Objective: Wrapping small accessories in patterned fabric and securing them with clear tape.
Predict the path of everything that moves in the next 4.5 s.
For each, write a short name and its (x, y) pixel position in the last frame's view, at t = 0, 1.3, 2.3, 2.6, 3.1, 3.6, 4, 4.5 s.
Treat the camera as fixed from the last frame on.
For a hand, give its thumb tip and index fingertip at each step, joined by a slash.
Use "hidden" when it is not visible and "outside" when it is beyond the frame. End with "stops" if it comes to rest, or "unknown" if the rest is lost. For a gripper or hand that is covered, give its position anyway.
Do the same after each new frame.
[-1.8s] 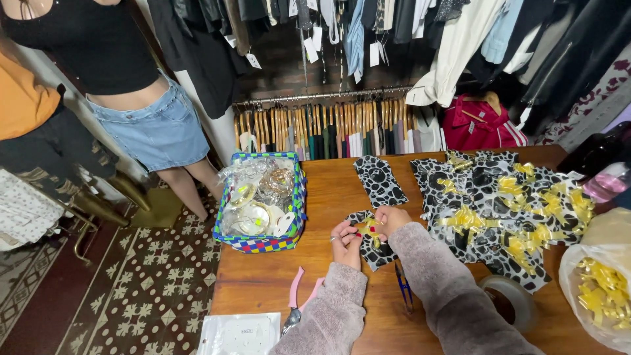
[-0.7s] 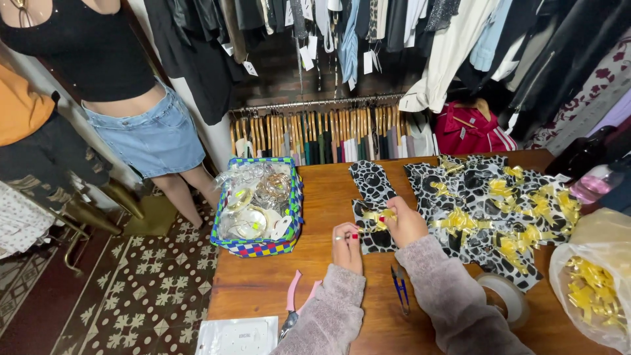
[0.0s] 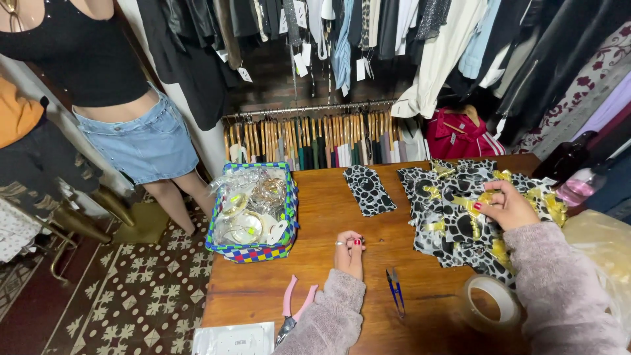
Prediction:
black-and-white patterned bag: hidden hidden hidden (365, 187) (363, 191) (364, 192) (372, 190) (354, 218)
left hand: (356, 239)/(360, 237) (358, 239)/(356, 240) (361, 240)/(356, 241) (361, 240)/(357, 240) (362, 240)/(360, 239) (364, 241)/(361, 238) (363, 241)/(359, 236) (371, 247)/(337, 218)
right hand: (479, 210)/(483, 190) (380, 213)/(382, 213) (368, 215)/(365, 211) (373, 217)/(368, 212) (364, 191)/(361, 183) (363, 187)/(366, 188) (371, 177)/(372, 182) (359, 207)/(356, 203)

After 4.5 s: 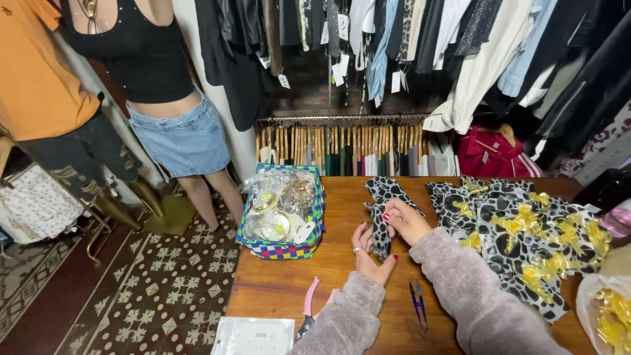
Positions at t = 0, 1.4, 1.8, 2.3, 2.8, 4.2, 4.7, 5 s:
black-and-white patterned bag: (381, 227) (437, 271) (418, 272) (387, 255) (390, 255) (394, 263) (397, 260) (391, 263)
black-and-white patterned bag: (377, 217) (398, 237) stops
left hand: (396, 256)/(364, 224) (367, 241)/(336, 221) (405, 260)/(383, 239) (389, 261)/(368, 241) (403, 264)/(371, 234) (410, 278)/(386, 236) (408, 274)/(384, 232) (404, 265)/(378, 236)
right hand: (387, 216)/(383, 212) (435, 250)/(434, 247) (420, 255)/(411, 233) (408, 256)/(400, 250) (404, 259)/(402, 256) (410, 268)/(412, 271) (422, 262)/(420, 258) (413, 264)/(411, 262)

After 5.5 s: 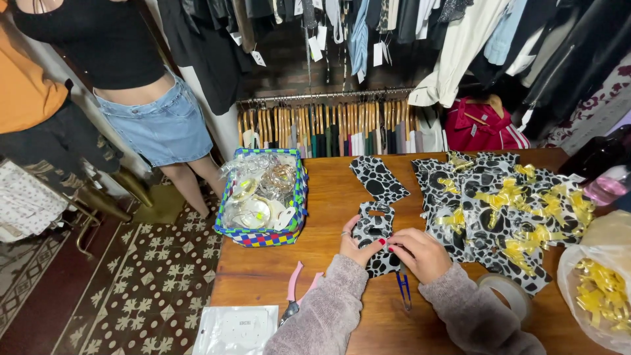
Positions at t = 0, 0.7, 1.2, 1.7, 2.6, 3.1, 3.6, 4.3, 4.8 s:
black-and-white patterned bag: (375, 245) (373, 243) (375, 251) (370, 241) (361, 235) (360, 233) (388, 282) (387, 278) (380, 263)
left hand: (385, 242)/(359, 216) (382, 240)/(358, 219) (379, 237)/(354, 221) (374, 232)/(351, 215) (364, 231)/(342, 213) (358, 226)/(335, 205) (394, 275)/(389, 213) (392, 269)/(389, 218) (386, 255)/(375, 216)
right hand: (393, 244)/(389, 241) (388, 242)/(388, 241) (387, 243)/(389, 244) (391, 242)/(388, 240) (416, 234)/(415, 234) (428, 262)/(420, 261) (439, 243)/(431, 229) (463, 234)/(452, 228) outside

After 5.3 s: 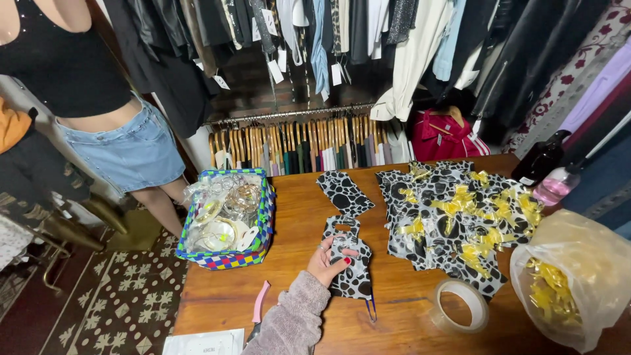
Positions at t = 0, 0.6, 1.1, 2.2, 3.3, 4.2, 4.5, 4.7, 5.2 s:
black-and-white patterned bag: (351, 267) (351, 266) (359, 272) (352, 267) (370, 278) (364, 255) (363, 264) (357, 266) (357, 266)
left hand: (351, 260)/(344, 235) (353, 255)/(347, 240) (328, 241)/(354, 242) (341, 249)/(345, 245) (380, 307)/(376, 248) (371, 272)/(355, 242) (374, 279)/(362, 257) (372, 283)/(357, 255) (368, 279)/(357, 256)
right hand: (581, 253)/(559, 242) (391, 261)/(380, 239) (361, 245)/(356, 245) (365, 271)/(359, 253) (379, 298)/(392, 293) (326, 194)/(319, 192) (272, 181)/(260, 179) (265, 195)/(251, 193) (264, 187)/(260, 194)

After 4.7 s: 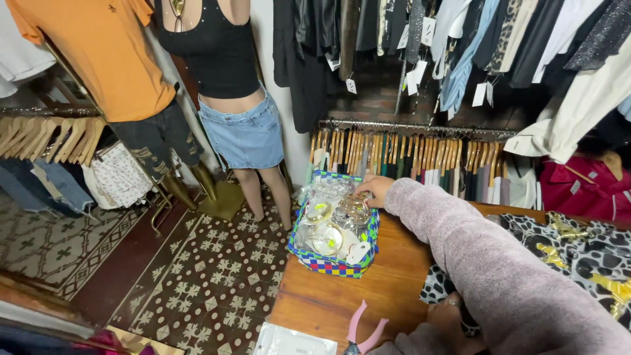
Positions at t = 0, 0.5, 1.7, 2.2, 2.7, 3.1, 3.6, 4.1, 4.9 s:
black-and-white patterned bag: (466, 314) (468, 313) (483, 315) (491, 309) (477, 294) (484, 299) (481, 326) (478, 329) (486, 328)
gold hoop earrings on a card: hidden (361, 200) (415, 234) (421, 213) (485, 235) (499, 265) (495, 285) (492, 292) hidden
left hand: (488, 341)/(464, 299) (484, 335)/(467, 302) (489, 336)/(479, 295) (486, 332)/(480, 293) (498, 317)/(460, 271) (499, 326)/(464, 275) (485, 303)/(480, 274) (485, 306)/(479, 278) (487, 314)/(482, 302)
right hand: (368, 204)/(354, 198) (371, 197)/(364, 202) (418, 230)/(419, 228) (431, 208)/(427, 207) (504, 234)/(496, 220) (515, 269)/(508, 256) (508, 287)/(486, 264) (501, 296)/(492, 277) (499, 309)/(500, 307)

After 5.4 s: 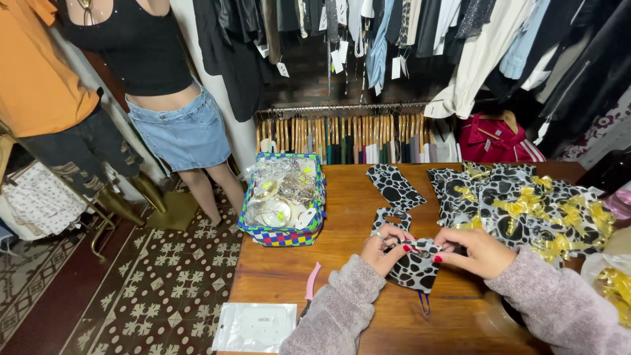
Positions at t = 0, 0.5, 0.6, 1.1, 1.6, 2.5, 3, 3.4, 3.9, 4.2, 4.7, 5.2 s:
black-and-white patterned bag: (414, 265) (408, 268) (405, 266) (421, 271) (423, 285) (421, 286) (419, 280) (412, 274) (393, 279) (406, 281) (405, 278) (401, 274)
black-and-white patterned bag: (390, 223) (390, 223) (390, 223) (390, 223) (390, 223) (390, 223) (390, 223) (390, 223) (390, 223) (390, 223) (387, 210) (399, 192)
blue thread snips: (424, 302) (424, 302) (424, 302) (424, 302) (424, 302) (424, 302) (424, 302) (424, 302) (436, 293) (441, 285) stops
left hand: (410, 243)/(404, 240) (419, 254)/(414, 249) (417, 252)/(410, 248) (419, 269)/(414, 241) (428, 280)/(416, 237) (426, 280)/(416, 239) (418, 277)/(411, 238) (407, 272)/(405, 241) (392, 264)/(392, 239) (403, 270)/(397, 242) (402, 266)/(399, 240) (385, 254)/(383, 228)
right hand: (435, 258)/(437, 252) (419, 263)/(419, 262) (418, 264)/(420, 264) (434, 248)/(438, 249) (423, 258)/(410, 255) (419, 264)/(425, 256) (430, 243)/(431, 235) (451, 237)/(452, 238) (430, 274)/(426, 259) (419, 226)/(416, 226) (405, 191)/(401, 197) (401, 169)/(397, 173)

